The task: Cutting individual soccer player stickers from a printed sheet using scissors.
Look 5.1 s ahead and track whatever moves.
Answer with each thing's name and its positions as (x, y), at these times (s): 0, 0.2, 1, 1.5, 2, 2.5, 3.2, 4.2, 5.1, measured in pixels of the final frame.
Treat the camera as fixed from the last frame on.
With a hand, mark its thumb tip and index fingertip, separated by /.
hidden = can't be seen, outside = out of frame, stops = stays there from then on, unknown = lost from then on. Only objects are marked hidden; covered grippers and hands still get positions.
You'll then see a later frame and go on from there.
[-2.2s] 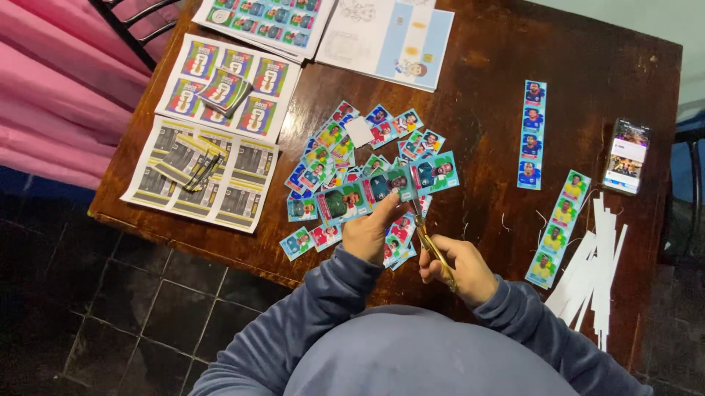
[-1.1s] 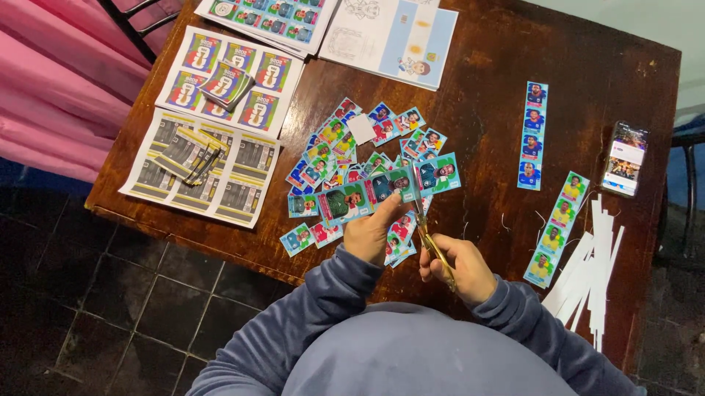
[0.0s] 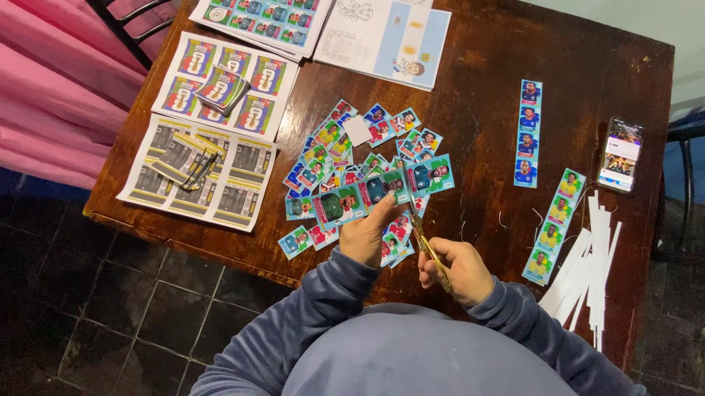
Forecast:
gold-handled scissors: (422, 236) (421, 236) (417, 229) (417, 234) (418, 234) (418, 233) (460, 241) (492, 175) (414, 233)
sticker strip of players in dark green shirts: (383, 190) (384, 190) (379, 188) (356, 198) (357, 197) (357, 198) (407, 187) (421, 202) (395, 185)
left hand: (387, 202)/(390, 195) (386, 203)/(393, 199) (386, 199)/(392, 194) (383, 198)/(390, 191) (385, 200)/(393, 196) (383, 200)/(388, 192) (435, 194)/(440, 180) (399, 212)/(402, 203) (373, 201)/(376, 194)
right hand: (424, 262)/(423, 267) (424, 260)/(424, 267) (421, 260)/(423, 266) (424, 268)/(422, 270) (424, 270)/(424, 271) (423, 270)/(426, 273) (446, 276)/(456, 278) (472, 219)/(473, 217) (418, 267)/(418, 264)

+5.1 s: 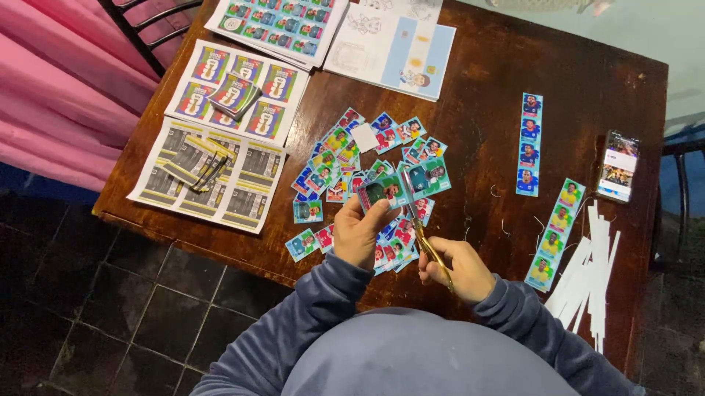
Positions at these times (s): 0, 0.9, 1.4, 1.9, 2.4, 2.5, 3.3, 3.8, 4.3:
gold-handled scissors: (421, 234) (422, 236) (421, 237) (421, 236) (428, 231) (436, 228) (514, 262) (579, 193) (576, 197)
sticker strip of players in dark green shirts: (403, 187) (405, 188) (405, 188) (388, 194) (370, 192) (362, 188) hidden hidden hidden
left hand: (382, 202)/(384, 196) (385, 204)/(388, 194) (386, 204)/(388, 194) (384, 204)/(387, 196) (372, 200)/(373, 192) (363, 197)/(365, 187) (344, 186)/(347, 182) (346, 223)/(344, 212) (338, 224)/(334, 215)
right hand: (426, 267)/(424, 266) (430, 271)/(428, 271) (428, 269)/(428, 273) (425, 268)/(427, 272) (428, 259)/(430, 265) (437, 259)/(438, 265) (498, 290)/(507, 295) (552, 210)/(597, 218) (546, 222)/(588, 227)

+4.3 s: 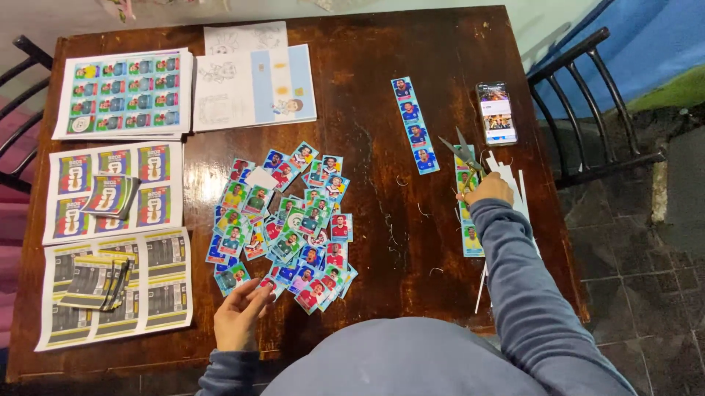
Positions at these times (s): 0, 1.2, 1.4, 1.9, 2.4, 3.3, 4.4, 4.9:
gold-handled scissors: (471, 163) (414, 237) (453, 199) (455, 188) (549, 228) (571, 241) hidden hidden
sticker strip of players in yellow shirts: (469, 202) (373, 249) (365, 253) (372, 260) (453, 275) (468, 271) (326, 199) (321, 214)
left hand: (262, 292)/(257, 281) (368, 249)/(371, 238) (349, 260)/(349, 256) (294, 299)/(289, 295) (255, 180)/(248, 174) (262, 194)/(260, 193) (363, 209)/(358, 204) unknown
right hand: (458, 195)/(493, 185) (393, 254)/(409, 240) (410, 248)/(425, 224) (432, 235)/(438, 222) (520, 267)/(530, 259) (535, 273)/(542, 261) unknown

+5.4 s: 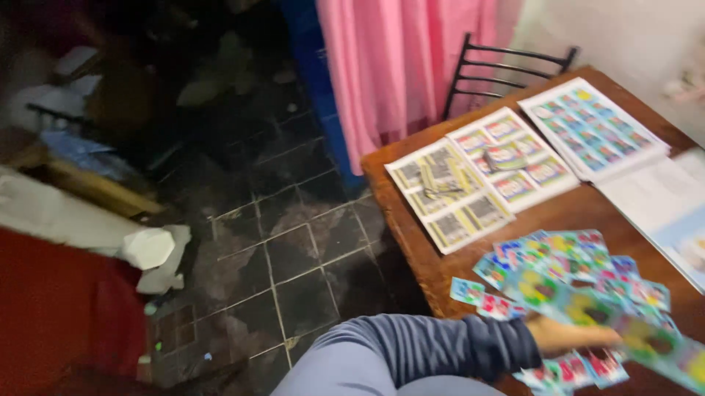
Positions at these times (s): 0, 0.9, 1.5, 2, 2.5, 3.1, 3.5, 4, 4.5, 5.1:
gold-handled scissors: hidden (604, 381) (596, 373) (592, 372) (591, 371) (577, 351) (637, 323) outside outside outside
sticker strip of players in yellow shirts: (600, 319) (553, 296) (549, 296) (551, 295) (517, 285) (510, 276) (536, 286) (652, 355) outside outside
left hand: (608, 340)/(605, 341) (558, 301)/(570, 295) (556, 298)/(575, 300) (558, 298)/(575, 296) (548, 298)/(571, 310) (537, 288)/(555, 297) (556, 301)/(567, 308) outside outside outside
right hand: (641, 392)/(632, 382) outside outside outside outside (566, 374)/(559, 381) (598, 336)/(596, 338) outside outside outside

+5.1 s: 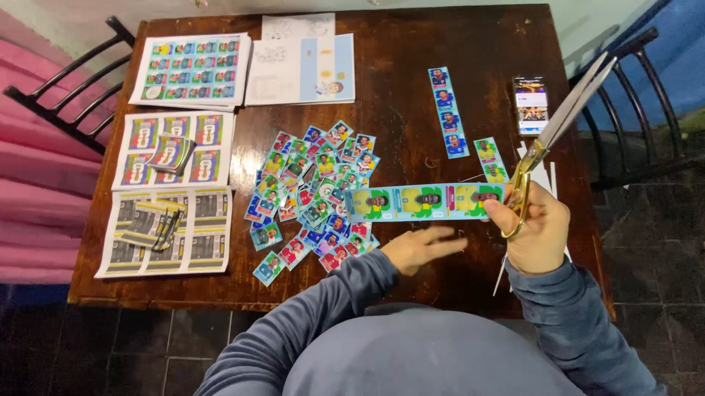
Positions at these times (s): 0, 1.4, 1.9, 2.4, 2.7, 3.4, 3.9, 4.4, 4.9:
gold-handled scissors: (536, 152) (418, 158) (351, 240) (352, 240) (351, 238) (352, 238) (352, 238) (353, 234) (360, 228)
sticker strip of players in yellow shirts: (426, 202) (343, 208) (299, 214) (305, 215) (309, 215) (309, 214) (298, 225) (299, 218) (296, 216)
left hand: (433, 251)/(463, 237) (354, 217)/(355, 207) (301, 216)/(310, 210) (309, 216)/(319, 211) (312, 217)/(321, 212) (312, 215)/(322, 211) (314, 216)/(321, 210) (311, 221)/(315, 220) (286, 227)/(288, 222)
right hand: (488, 205)/(497, 196) (408, 205)/(412, 198) (364, 269)/(373, 272) (361, 263)/(367, 269) (359, 260)/(367, 268) (358, 259)/(367, 267) (358, 261)/(367, 267) (360, 256)/(365, 261) (368, 253)/(374, 256)

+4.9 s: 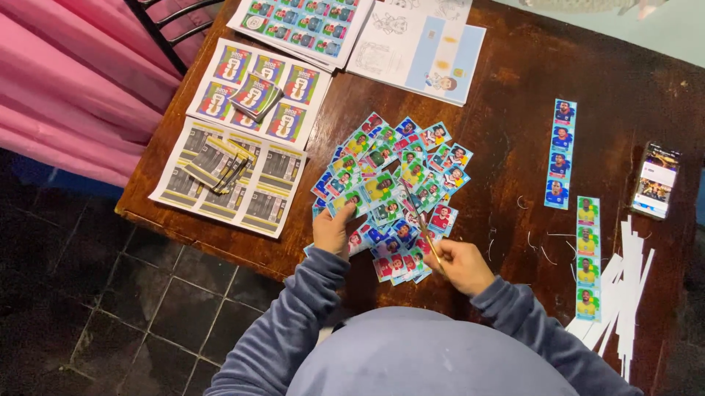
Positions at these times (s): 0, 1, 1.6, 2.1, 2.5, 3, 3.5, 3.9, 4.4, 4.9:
gold-handled scissors: (425, 231) (416, 249) (414, 241) (413, 227) (448, 271) (477, 296) (489, 321) (496, 313) (499, 298) (499, 299)
sticker strip of players in yellow shirts: (363, 197) (388, 202) (373, 208) (363, 190) (348, 176) hidden hidden hidden hidden hidden
left hand: (351, 205)/(352, 200) (379, 209)/(379, 201) (379, 206)/(382, 200) (367, 189)/(368, 185) (351, 180)/(331, 168) (428, 248)/(408, 202) (443, 277)/(427, 227) (427, 261)/(438, 230) (400, 261)/(485, 265) (406, 262)/(488, 264)
right hand: (427, 260)/(431, 264) (422, 278)/(424, 283) (421, 273)/(424, 280) (413, 251)/(422, 258) (447, 299)/(457, 300) (476, 335)/(490, 334) (488, 360)/(501, 350) (496, 351)/(507, 344) (501, 338)/(504, 329) (501, 339)/(505, 330)

